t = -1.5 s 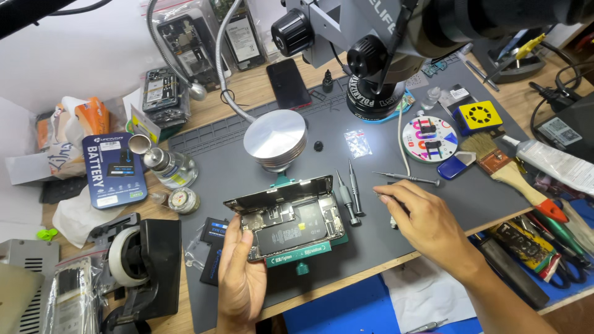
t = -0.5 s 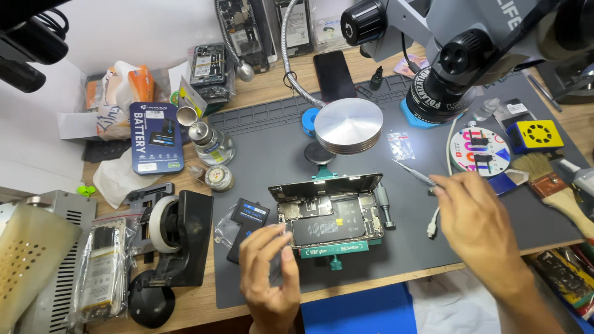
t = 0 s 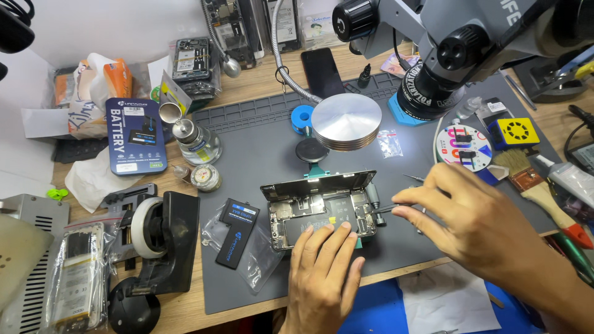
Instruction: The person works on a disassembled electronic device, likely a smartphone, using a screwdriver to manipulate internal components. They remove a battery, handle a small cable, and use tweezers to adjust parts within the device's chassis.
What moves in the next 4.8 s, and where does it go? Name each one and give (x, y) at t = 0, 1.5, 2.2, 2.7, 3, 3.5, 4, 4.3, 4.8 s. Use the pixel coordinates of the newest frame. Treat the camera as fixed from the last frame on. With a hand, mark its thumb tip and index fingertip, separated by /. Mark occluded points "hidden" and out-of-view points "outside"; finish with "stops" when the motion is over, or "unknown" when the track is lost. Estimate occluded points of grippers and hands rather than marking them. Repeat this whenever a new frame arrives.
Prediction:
slim silver screwdriver with black cap: (394, 208) (379, 204) (369, 204) (369, 201) (370, 204) (383, 202) (394, 203) (438, 171) (394, 215)
right hand: (402, 214)/(399, 199) (383, 204)/(392, 196) (389, 201)/(394, 188) (387, 199)/(391, 191) (380, 205)/(388, 196) (411, 201)/(385, 207) (411, 206)/(410, 198) (446, 190)/(438, 169) (432, 188)/(432, 177)

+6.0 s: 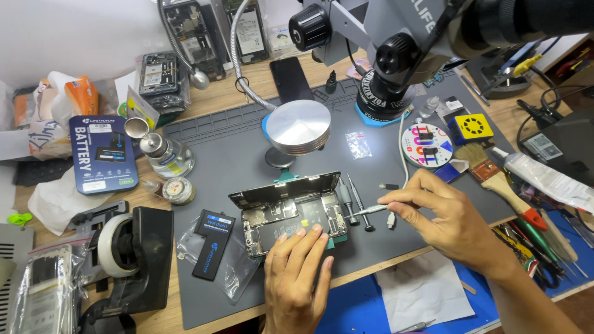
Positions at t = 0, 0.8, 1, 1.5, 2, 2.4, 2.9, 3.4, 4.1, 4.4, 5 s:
gray precision screwdriver: (373, 210) (343, 204) (339, 204) (328, 211) (324, 213) (326, 211) (329, 211) (346, 185) (338, 205) stops
right hand: (393, 209)/(378, 201) (350, 208)/(353, 200) (347, 209)/(352, 200) (342, 219)/(367, 208) (345, 206)/(356, 211) (340, 207)/(356, 206) (341, 209)/(356, 207) (365, 186)/(373, 177) (346, 210)/(358, 202) stops

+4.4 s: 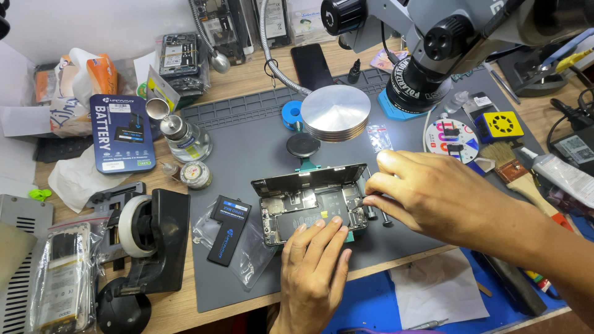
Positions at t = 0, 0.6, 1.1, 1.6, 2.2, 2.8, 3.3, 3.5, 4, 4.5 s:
gray precision screwdriver: (369, 197) (369, 197) (367, 197) (361, 180) hidden hidden (368, 202) (370, 201) (366, 196) (347, 206)
left hand: (347, 249)/(345, 228) (347, 249)/(346, 229) (346, 250)/(345, 229) (347, 250)/(346, 229) (348, 250)/(347, 230) (342, 233)/(343, 218) (350, 215)/(348, 204) (350, 213)/(350, 215) (345, 214)/(345, 209) (346, 214)/(343, 213)
right hand: (369, 203)/(381, 195) (368, 200)/(383, 194) (367, 202)/(380, 195) (356, 208)/(384, 204) (376, 199)/(371, 206) (355, 202)/(369, 192) (375, 196)/(383, 194) (379, 196)/(382, 194) (374, 192)/(382, 188) (348, 204)/(371, 202)

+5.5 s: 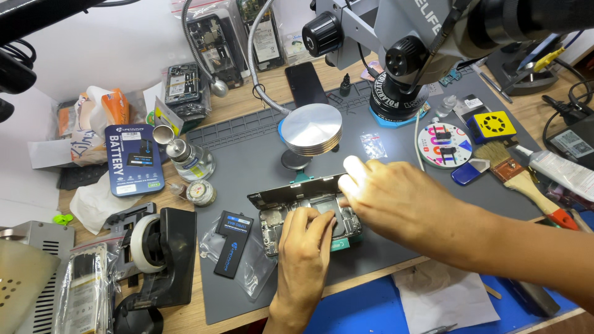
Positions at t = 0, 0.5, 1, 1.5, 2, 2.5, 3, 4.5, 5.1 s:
gray precision screwdriver: (346, 206) (350, 203) (356, 202) (368, 195) (373, 195) (366, 198) hidden (360, 201) (376, 203)
right hand: (346, 197)/(363, 203) (357, 199)/(371, 195) (358, 205)/(363, 197) (369, 198)/(378, 192) (374, 198)/(380, 191) (370, 199)/(379, 192) (360, 195)/(360, 199) (369, 204)/(363, 198) (380, 204)/(380, 199)

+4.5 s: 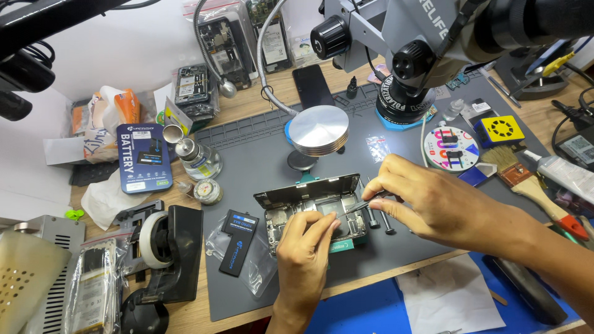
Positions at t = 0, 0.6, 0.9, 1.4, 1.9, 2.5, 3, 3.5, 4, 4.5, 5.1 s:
gray precision screwdriver: (365, 203) (381, 205) (379, 204) (377, 205) (372, 208) hidden hidden hidden (384, 199) (398, 206) (435, 180)
left hand: (335, 221)/(334, 214) (339, 224)/(338, 223) (337, 223)/(337, 221) (337, 224)/(336, 222) (337, 224)/(336, 222) (337, 224)/(337, 223) (337, 225)/(337, 224) (338, 225)/(338, 223) (337, 226)/(339, 224) (358, 227)/(360, 217) (398, 248)/(397, 245)
right hand: (374, 207)/(368, 200) (384, 206)/(385, 201) (383, 206)/(385, 200) (382, 206)/(385, 200) (380, 214)/(379, 205) (375, 204)/(378, 215) (381, 199)/(377, 202) (393, 201)/(380, 204) (394, 202)/(390, 197) (405, 208)/(395, 206) (450, 185)/(441, 177)

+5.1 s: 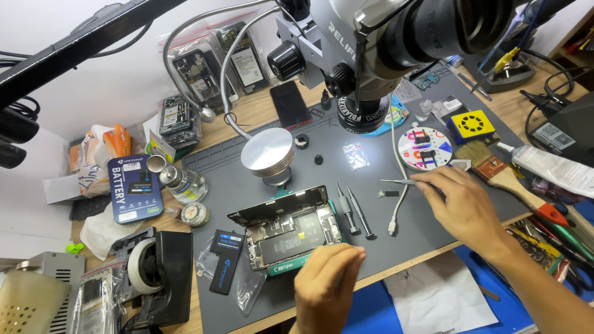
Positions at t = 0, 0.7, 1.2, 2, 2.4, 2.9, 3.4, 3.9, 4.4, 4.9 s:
small clear plastic parts bag: (355, 156) (351, 151) (373, 155) (381, 164) (382, 166) (377, 161) (374, 164) (375, 163) (372, 164) hidden
left hand: (360, 255)/(359, 252) (383, 262)/(382, 259) (389, 261)/(387, 259) (392, 190)/(390, 187) (382, 175)/(381, 171) (380, 172)/(378, 166) (369, 165)/(370, 166) (370, 170)/(369, 173) stops
right hand: (421, 186)/(413, 179) (353, 147)/(358, 145) (384, 158)/(370, 153) (382, 162)/(379, 155) (382, 168)/(388, 167) (386, 167)/(379, 157) (382, 170)/(375, 163) (381, 167)/(378, 162) (379, 170)/(377, 164) (376, 170)/(374, 164)

